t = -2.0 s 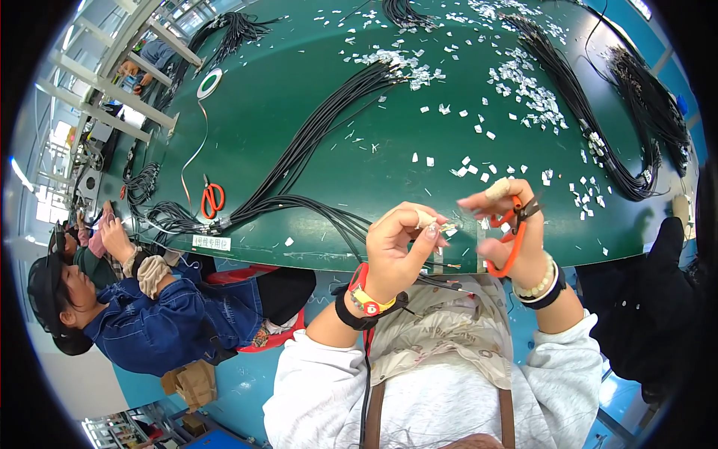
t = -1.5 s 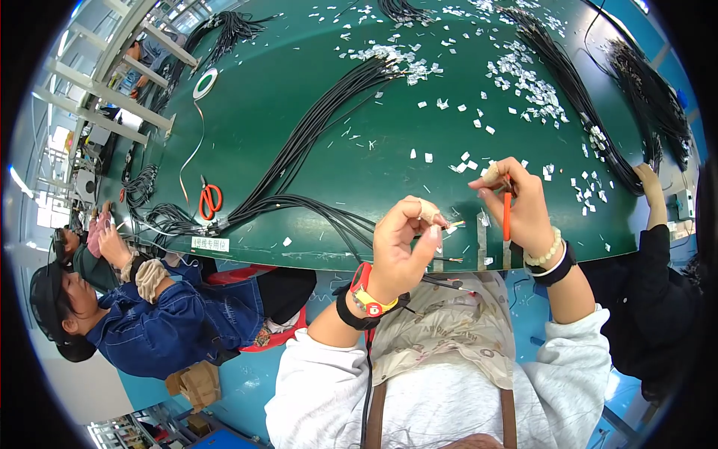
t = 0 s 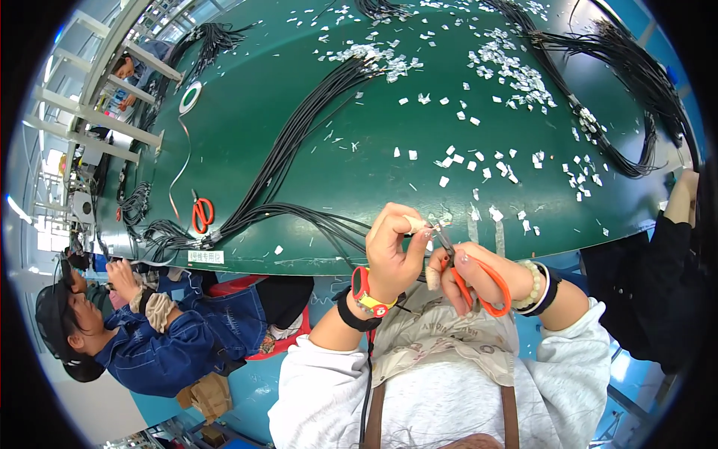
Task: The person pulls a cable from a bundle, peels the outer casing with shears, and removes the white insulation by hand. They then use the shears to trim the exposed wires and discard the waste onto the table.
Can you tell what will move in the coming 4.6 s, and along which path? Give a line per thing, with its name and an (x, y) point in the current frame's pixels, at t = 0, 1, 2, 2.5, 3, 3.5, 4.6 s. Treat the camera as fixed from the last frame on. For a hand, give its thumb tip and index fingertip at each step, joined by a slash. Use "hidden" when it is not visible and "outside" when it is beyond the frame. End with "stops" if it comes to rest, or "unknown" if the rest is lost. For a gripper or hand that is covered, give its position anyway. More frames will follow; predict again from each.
orange-handled shears: (469, 273) (562, 216) (526, 173) (514, 192) (509, 209) (498, 212) (497, 225)
black cable: (406, 238) (378, 183) stops
black cable: hidden hidden (421, 154) (427, 198) (441, 219) (431, 225) (421, 228)
left hand: (427, 228)/(419, 230) (326, 155)/(314, 154) (449, 144)/(455, 140) (460, 195)/(467, 185) (463, 206)/(467, 198) (453, 214)/(464, 222) (435, 211)/(447, 233)
right hand: (455, 251)/(438, 288) (560, 226)/(564, 202) (508, 166)/(523, 150) (481, 181)/(516, 173) (478, 203)/(516, 194) (470, 208)/(503, 196) (465, 227)/(500, 222)

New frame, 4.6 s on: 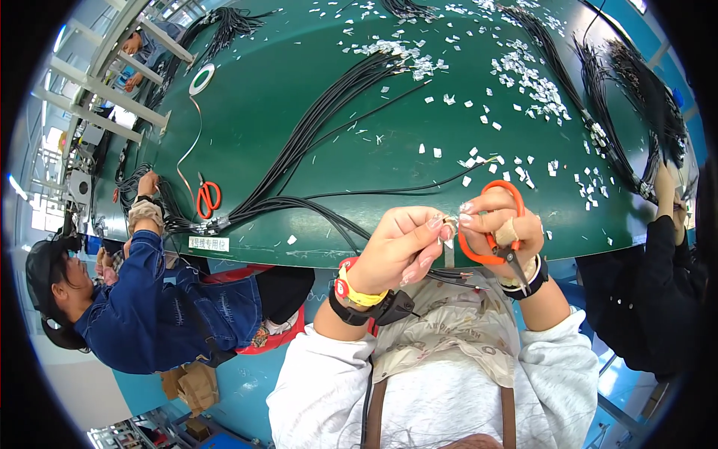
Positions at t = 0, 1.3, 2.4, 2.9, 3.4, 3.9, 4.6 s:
orange-handled shears: (497, 232) (464, 287) (463, 244) (463, 252) (499, 224) (504, 273) (523, 281)
black cable: (421, 230) (410, 267) (424, 244) (423, 251) (415, 217) (436, 240) (442, 253)
left hand: (436, 215)/(447, 237) (436, 263)/(448, 259) (448, 240)/(452, 249) (446, 252)/(447, 262) (441, 205)/(446, 224) (458, 227)/(470, 246) (472, 248)/(480, 259)
right hand: (465, 233)/(500, 229) (438, 311)/(450, 247) (457, 258)/(459, 257) (457, 257)/(460, 247) (473, 246)/(473, 225) (480, 283)/(483, 280) (510, 278)/(507, 305)

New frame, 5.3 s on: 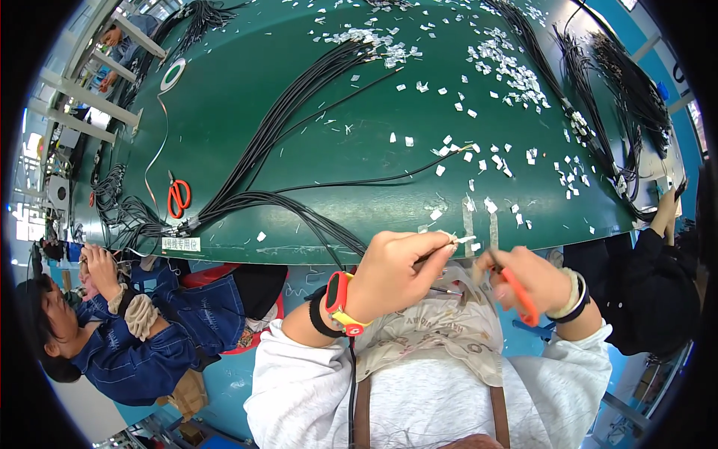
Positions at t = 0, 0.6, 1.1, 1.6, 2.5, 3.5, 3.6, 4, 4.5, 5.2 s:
orange-handled shears: (510, 286) (488, 277) (487, 283) (498, 288) (477, 273) (462, 264) (460, 263) (456, 274) (444, 267) (490, 248)
black cable: (424, 258) (424, 263) (427, 266) (422, 270) (421, 270) (401, 274) (399, 271) (387, 265) (388, 263) (389, 273)
left hand: (445, 249)/(448, 241) (449, 255)/(451, 244) (442, 250)/(444, 245) (436, 255)/(437, 249) (431, 274)/(442, 264) (406, 267)/(421, 255) (402, 261)/(420, 246) (395, 263)/(407, 255) (404, 269)/(408, 264) (406, 269)/(414, 261)
right hand: (497, 292)/(483, 282) (459, 294)/(487, 260) (460, 298)/(490, 266) (475, 296)/(486, 306) (474, 273)/(471, 255) (442, 266)/(437, 273) (440, 260)/(433, 267) (435, 263)/(428, 264) (443, 270)/(436, 260) (456, 241)/(451, 228)

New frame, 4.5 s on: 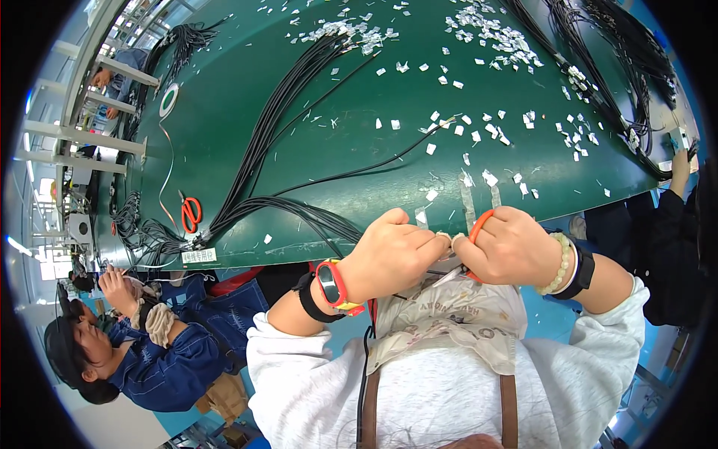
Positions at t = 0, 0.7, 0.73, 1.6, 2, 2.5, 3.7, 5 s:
orange-handled shears: (473, 247) (516, 224) (515, 227) (508, 251) (537, 242) (505, 228) (491, 225) (481, 248)
black cable: (417, 249) (419, 259) (418, 258) (427, 254) (431, 245) (431, 241) (397, 234) (387, 245)
left hand: (435, 254)/(438, 248) (435, 253)/(443, 244) (436, 252)/(443, 242) (453, 249)/(463, 241) (455, 243)/(462, 238) (453, 237)/(447, 235) (424, 229)/(420, 227) (413, 236)/(406, 238)
right hand: (473, 251)/(465, 241) (482, 220)/(476, 207) (480, 225)/(474, 210) (460, 252)/(472, 227) (494, 241)/(508, 208) (482, 254)/(514, 196) (476, 262)/(509, 196) (459, 298)/(504, 244)

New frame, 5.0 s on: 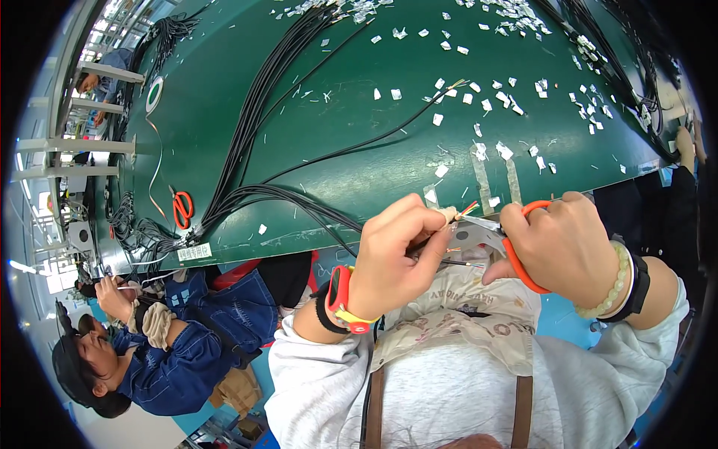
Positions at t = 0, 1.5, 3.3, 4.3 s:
orange-handled shears: (512, 239) (541, 270) (528, 280) (527, 277)
black cable: (424, 239) (468, 294) (455, 283) (453, 282)
left hand: (449, 229)/(443, 232) (468, 299)/(487, 295) (460, 289)/(481, 285) (461, 295)/(473, 283)
right hand: (491, 286)/(533, 235) (559, 250)/(563, 250) (525, 325)/(549, 267) (521, 319)/(550, 270)

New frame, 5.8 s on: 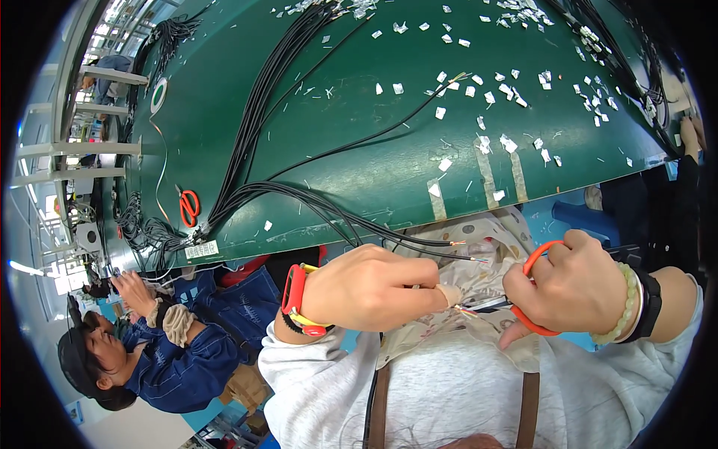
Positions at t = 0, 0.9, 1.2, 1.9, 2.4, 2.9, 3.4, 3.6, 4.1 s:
orange-handled shears: (518, 294) (515, 296) (517, 312) (508, 302) (506, 299) (502, 294) (508, 305) (500, 303) (495, 302)
black cable: (424, 290) (425, 292) (419, 296) (415, 294) (411, 290) (409, 287) (410, 295) (408, 295) hidden
left hand: (432, 299)/(446, 294) (429, 299)/(449, 294) (426, 301)/(443, 295) (419, 302)/(435, 296) (419, 301)/(436, 291) (416, 299)/(432, 288) (414, 306)/(435, 294) (414, 306)/(433, 295) unknown
right hand: (507, 341)/(541, 282) (505, 331)/(543, 286) (498, 356)/(535, 295) (496, 358)/(539, 296) (497, 351)/(538, 290) (492, 338)/(530, 287) (492, 354)/(531, 290) (494, 351)/(530, 290) (494, 339)/(520, 275)

